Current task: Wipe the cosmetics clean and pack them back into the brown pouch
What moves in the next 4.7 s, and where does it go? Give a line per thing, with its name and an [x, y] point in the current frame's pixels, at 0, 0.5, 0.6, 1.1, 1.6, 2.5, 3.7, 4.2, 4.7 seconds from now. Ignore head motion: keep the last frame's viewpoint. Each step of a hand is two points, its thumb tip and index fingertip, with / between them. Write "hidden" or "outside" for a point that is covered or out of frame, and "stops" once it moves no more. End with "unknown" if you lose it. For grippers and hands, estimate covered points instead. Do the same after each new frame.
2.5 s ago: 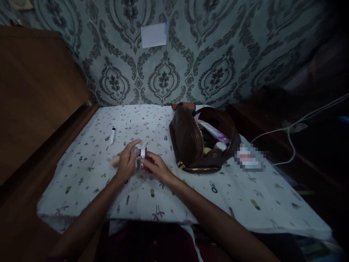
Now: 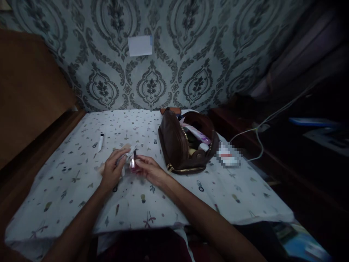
small pink cosmetic bottle: [133, 161] [140, 152] [139, 152] [166, 128] [196, 111] [197, 113] hidden hidden hidden
white tube with black cap: [101, 142] [101, 142] [101, 142] [101, 142] [101, 142] [101, 142] [101, 142] [105, 140] [109, 137]
crumpled white wipe: [125, 160] [128, 166] [129, 166] [137, 174] [135, 175] [132, 176] [122, 160] [111, 157] [101, 154]
left hand: [127, 155]/[131, 150] [134, 161]/[134, 154] [136, 161]/[135, 155] [142, 168]/[141, 171] [142, 168]/[142, 173] [141, 165]/[139, 171] [127, 154]/[130, 159] [102, 140]/[97, 142] [112, 142]/[110, 145]
right hand: [136, 160]/[132, 159] [140, 157]/[141, 152] [138, 159]/[141, 153] [164, 136]/[167, 128] [195, 117]/[196, 115] [197, 118]/[196, 113] [190, 116]/[189, 118] [139, 166]/[134, 167] [138, 162]/[134, 162]

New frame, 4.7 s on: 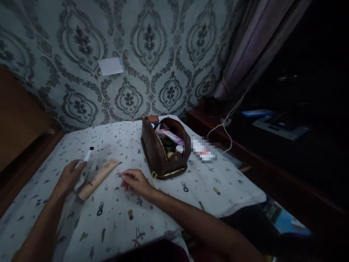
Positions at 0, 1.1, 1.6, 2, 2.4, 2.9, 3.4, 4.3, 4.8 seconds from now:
white tube with black cap: [87, 156] [122, 181] [118, 178] [121, 175] [119, 175] [125, 169] [121, 176] [121, 178] [115, 187]
crumpled white wipe: [80, 177] hidden [107, 187] [112, 190] [110, 175] [123, 174] [108, 174] [109, 179] [100, 193]
left hand: [90, 161]/[90, 164] [117, 168]/[119, 171] [106, 163]/[112, 171] [120, 172]/[121, 168] [115, 171]/[111, 168] [126, 181]/[128, 185] [113, 171]/[113, 172] [117, 172]/[114, 181] [109, 195]/[106, 194]
right hand: [119, 176]/[116, 178] [119, 184]/[124, 188] [118, 185]/[118, 182] [119, 181]/[120, 180] [117, 180]/[114, 175] [124, 169]/[120, 174] [119, 174]/[120, 183] [121, 175]/[125, 172] [120, 185]/[121, 182]

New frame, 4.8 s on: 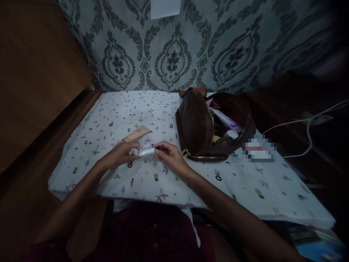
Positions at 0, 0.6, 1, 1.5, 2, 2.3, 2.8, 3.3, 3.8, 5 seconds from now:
white tube with black cap: [147, 151] [145, 158] [158, 160] [148, 158] [149, 157] [148, 156] [149, 156] [154, 157] [149, 151] [168, 151]
crumpled white wipe: [134, 152] [135, 155] [136, 156] [133, 155] [139, 157] [133, 154] [138, 149] [146, 150] [135, 147] [149, 152]
right hand: [153, 151]/[153, 149] [157, 160]/[155, 158] [160, 160]/[157, 159] [158, 160]/[156, 159] [158, 159]/[155, 159] [158, 161]/[156, 159] [157, 160]/[156, 159] [158, 158]/[156, 158] [159, 159]/[156, 157] [183, 149]/[179, 148]

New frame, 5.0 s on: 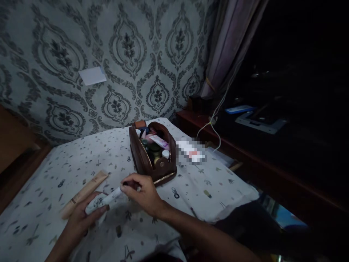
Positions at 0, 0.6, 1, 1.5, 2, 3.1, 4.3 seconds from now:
white tube with black cap: [113, 195] [160, 166] [167, 133] [157, 127] [145, 129] [145, 124] hidden
crumpled white wipe: [97, 204] [130, 204] [127, 198] stops
left hand: [110, 205]/[108, 200] [139, 201]/[138, 203] [133, 196]/[132, 196] [136, 194]/[134, 195] stops
right hand: [119, 189]/[120, 187] [158, 167]/[154, 169] [173, 135]/[165, 134] [158, 128]/[155, 127] [146, 130]/[142, 127] [143, 125]/[143, 125] [145, 137]/[141, 137]

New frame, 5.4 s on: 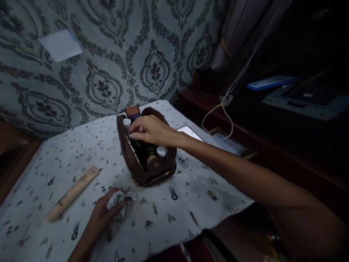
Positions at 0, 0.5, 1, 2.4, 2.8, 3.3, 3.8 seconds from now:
white tube with black cap: hidden hidden hidden [143, 103] [144, 146] [144, 148] [144, 150]
crumpled white wipe: [119, 200] [119, 201] [76, 195] [81, 198] stops
left hand: [126, 197]/[126, 196] [125, 198]/[127, 196] [87, 189]/[87, 185] [88, 192]/[88, 189] stops
right hand: [132, 135]/[130, 134] [134, 138]/[129, 134] [168, 128]/[164, 127] [152, 81]/[157, 85] [142, 128]/[150, 132] [143, 127]/[144, 132] [143, 126]/[140, 130]

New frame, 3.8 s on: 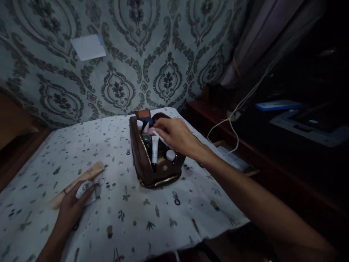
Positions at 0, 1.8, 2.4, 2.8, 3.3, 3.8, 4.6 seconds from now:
beige cosmetic tube: [80, 182] [86, 193] [77, 207] [81, 197] [94, 179] [69, 199] [75, 207]
crumpled white wipe: [86, 190] [83, 184] [64, 176] [74, 179] [92, 200] [68, 199] [68, 192]
left hand: [94, 186]/[93, 183] [85, 182]/[75, 166] [56, 163]/[64, 172] [60, 169]/[74, 171] [98, 197]/[97, 187] [65, 188]/[75, 182] [71, 187]/[75, 177]

